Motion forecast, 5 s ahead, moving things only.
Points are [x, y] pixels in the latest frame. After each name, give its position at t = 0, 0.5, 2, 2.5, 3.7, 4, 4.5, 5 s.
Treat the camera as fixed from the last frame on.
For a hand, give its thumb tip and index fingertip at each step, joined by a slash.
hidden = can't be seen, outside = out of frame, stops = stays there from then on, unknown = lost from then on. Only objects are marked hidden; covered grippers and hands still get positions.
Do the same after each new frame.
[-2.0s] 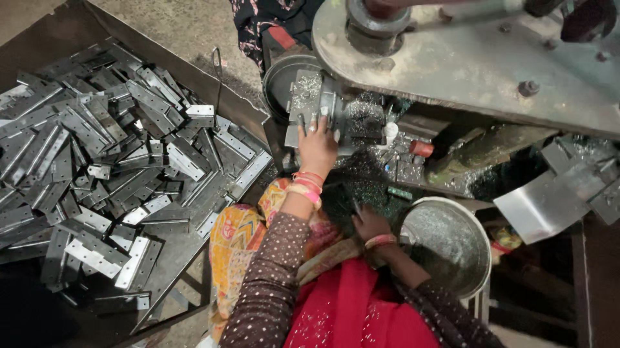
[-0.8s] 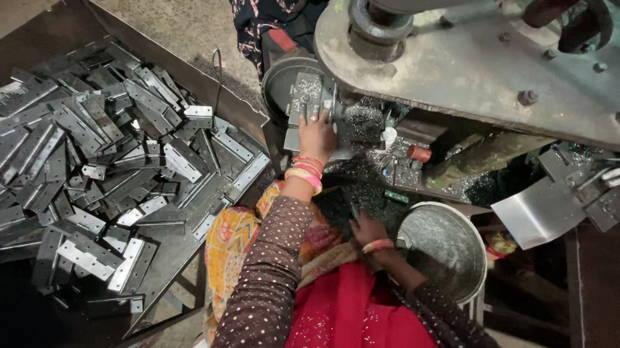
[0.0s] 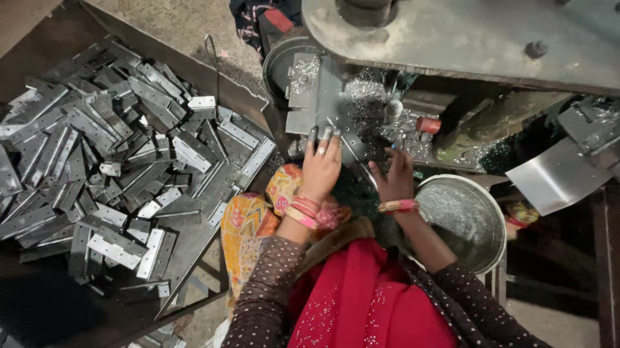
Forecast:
steel hinge: [331, 135] [305, 124] [328, 94] [328, 88] [262, 166] hidden hidden hidden
steel hinge: [156, 255] [156, 255] [156, 255] [156, 255] [156, 255] [156, 255] [124, 256] [235, 161]
bent metal press lever: [366, 174] [362, 173] [358, 187] [361, 182] [388, 166] [391, 160] [395, 160] [370, 172]
left hand: [339, 155]/[339, 145] [330, 130]/[328, 120] [335, 122]/[329, 112] [337, 119]/[332, 112] [275, 169]/[266, 156] [177, 234]/[166, 229] [175, 240]/[172, 233] [244, 166]/[245, 151]
right hand: [371, 165]/[389, 150] [368, 166]/[386, 151] [357, 200]/[368, 187] [358, 197]/[370, 188] [379, 181]/[394, 170] [385, 177]/[399, 162] [389, 177]/[406, 163] [366, 188]/[381, 174]

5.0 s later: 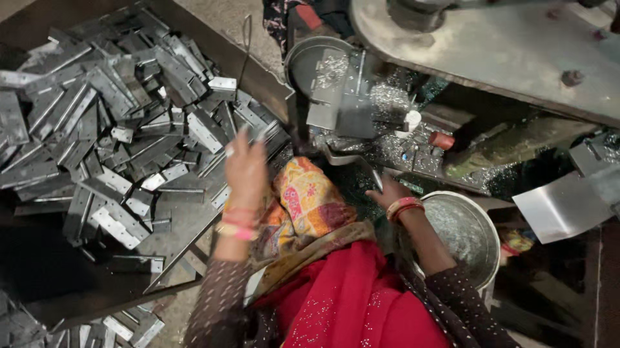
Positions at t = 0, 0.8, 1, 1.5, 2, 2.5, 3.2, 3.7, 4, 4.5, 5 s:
steel hinge: [254, 143] [350, 103] [351, 102] [352, 90] [353, 87] [352, 84] [353, 92] [367, 134] [340, 118] [356, 112] [351, 104]
bent metal press lever: [375, 178] [366, 182] [361, 192] [365, 187] [368, 180] [367, 183] [366, 175] [369, 177] [368, 176] [366, 172] [363, 192]
left hand: [257, 151]/[260, 137] [349, 136]/[343, 132] [347, 136]/[341, 129] [354, 120]/[342, 117] [357, 124]/[348, 122] [352, 124]/[350, 121] [351, 126]/[350, 120] [355, 145]/[354, 139] [351, 126]/[352, 118] [349, 145]/[343, 134] [345, 134]/[339, 127]
right hand: [369, 193]/[385, 182] [360, 198]/[374, 189] [360, 205]/[370, 195] [360, 199]/[371, 187] [361, 197]/[375, 188] [362, 200]/[377, 193] [370, 182]/[388, 167] [378, 173]/[399, 159] [375, 174]/[396, 160] [372, 175]/[391, 161] [357, 204]/[369, 194]

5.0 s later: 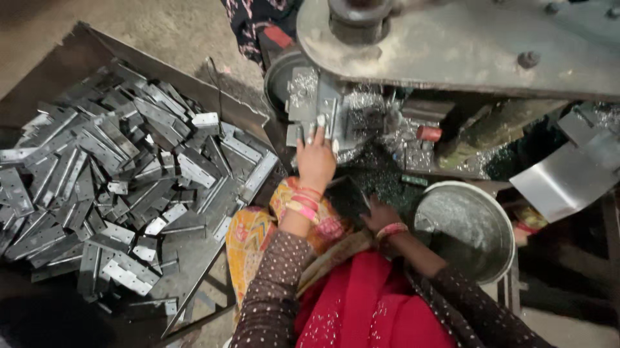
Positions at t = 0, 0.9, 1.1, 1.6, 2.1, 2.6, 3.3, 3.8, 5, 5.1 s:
steel hinge: [328, 118] [330, 105] [329, 106] [328, 101] [330, 94] [329, 109] [329, 101] [299, 139] hidden hidden
steel hinge: [130, 273] [130, 273] [130, 273] [130, 273] [130, 273] [130, 273] [130, 273] [130, 273] [239, 198] [273, 168]
bent metal press lever: [363, 197] [363, 196] [364, 197] [364, 198] [365, 186] [365, 181] [365, 193] hidden [380, 179] [378, 181]
left hand: [332, 146]/[325, 140] [337, 134]/[332, 131] [338, 138]/[334, 134] [333, 127]/[328, 121] [336, 124]/[333, 122] [333, 127]/[328, 119] [339, 123]/[330, 126] [314, 152]/[305, 137] [242, 196]/[225, 182] [272, 170]/[265, 153]
right hand: [359, 210]/[370, 197] [361, 208]/[373, 194] [361, 212]/[372, 198] [362, 207]/[372, 202] [362, 202]/[374, 191] [362, 201]/[374, 187] [363, 208]/[376, 199] [371, 197]/[382, 182] [376, 194]/[386, 172] [374, 198]/[386, 181]

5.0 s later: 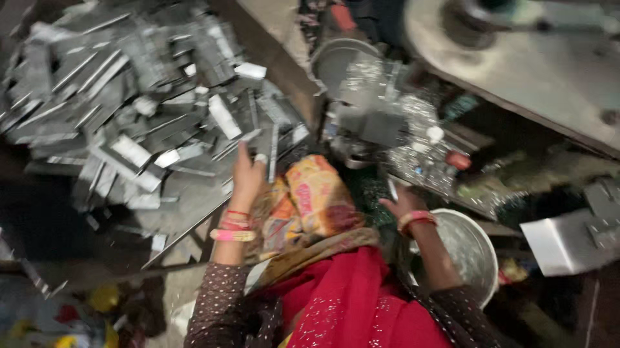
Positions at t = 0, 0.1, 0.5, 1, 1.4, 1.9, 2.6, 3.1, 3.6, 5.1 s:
steel hinge: [265, 157] [313, 138] [380, 124] [380, 105] [378, 103] [379, 94] [389, 98] [378, 92] [377, 94] [356, 116]
bent metal press lever: [391, 188] [389, 189] [380, 188] [372, 200] [380, 189] [379, 190] [380, 184] [378, 186] [372, 198] [379, 186]
left hand: [261, 158]/[248, 138] [302, 142]/[300, 123] [371, 157]/[364, 141] [371, 143]/[367, 129] [375, 129]/[369, 125] [371, 137]/[368, 130] [388, 162]/[385, 153] [378, 119]/[365, 118] [378, 116]/[366, 115] [372, 124]/[376, 113]
right hand: [383, 200]/[398, 183] [380, 203]/[396, 191] [372, 203]/[387, 195] [366, 213]/[373, 195] [370, 204]/[382, 192] [371, 205]/[386, 198] [371, 201]/[386, 193] [370, 203]/[384, 195] [365, 210]/[380, 201] [386, 184]/[403, 175]

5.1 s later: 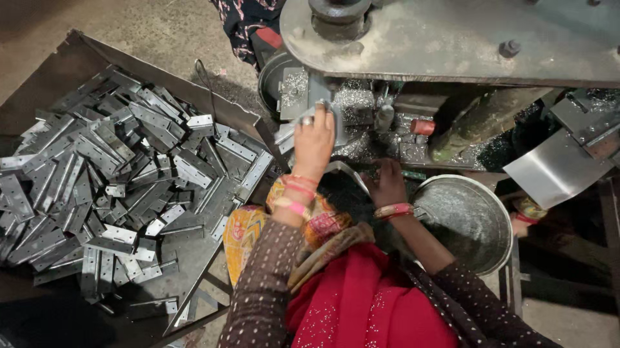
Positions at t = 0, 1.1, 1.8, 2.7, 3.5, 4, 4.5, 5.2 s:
steel hinge: [302, 128] [323, 114] [323, 106] [320, 97] [283, 157] hidden hidden hidden
steel hinge: [114, 240] [114, 240] [114, 240] [114, 240] [114, 240] [110, 246] [116, 247] [312, 147]
bent metal press lever: [357, 180] [360, 188] [363, 194] [366, 189] [387, 172] hidden hidden [366, 176]
left hand: [323, 128]/[322, 116] [334, 145]/[325, 136] [333, 128]/[324, 129] [332, 130]/[327, 128] [305, 161]/[300, 152] [165, 227]/[147, 230] [165, 239]/[156, 235] [310, 158]/[307, 143]
right hand: [363, 176]/[375, 161] [361, 195]/[373, 184] [359, 202]/[366, 188] [360, 201]/[372, 189] [380, 188]/[395, 179] [386, 174]/[402, 160] [366, 168]/[378, 151] [363, 192]/[376, 181]

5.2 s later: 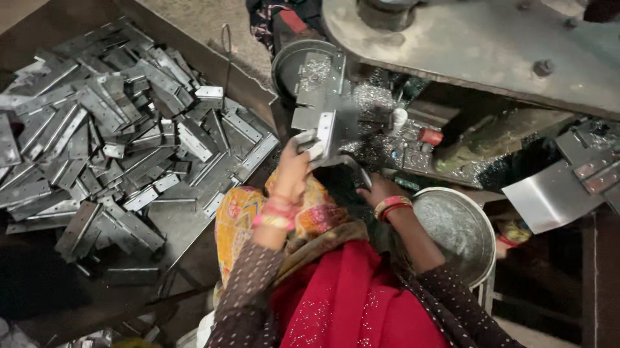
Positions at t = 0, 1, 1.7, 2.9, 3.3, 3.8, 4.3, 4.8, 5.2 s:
steel hinge: [323, 135] [337, 105] [335, 104] [335, 95] [337, 88] [334, 83] [336, 89] [347, 130] [316, 112]
bent metal press lever: [363, 176] [359, 192] [357, 193] [356, 193] [357, 194] [360, 184] [356, 173] stops
left hand: [314, 148]/[313, 132] [341, 130]/[335, 123] [339, 130]/[331, 129] [337, 131]/[335, 124] [344, 118]/[338, 111] [341, 108]/[334, 109] [336, 126]/[331, 124] [339, 145]/[336, 134] [337, 121]/[330, 108]
right hand: [358, 191]/[372, 182] [353, 200]/[364, 198] [351, 200]/[363, 191] [353, 201]/[365, 192] [355, 200]/[366, 195] [354, 199]/[367, 192] [361, 178]/[377, 166] [365, 170]/[382, 157] [363, 172]/[381, 160]

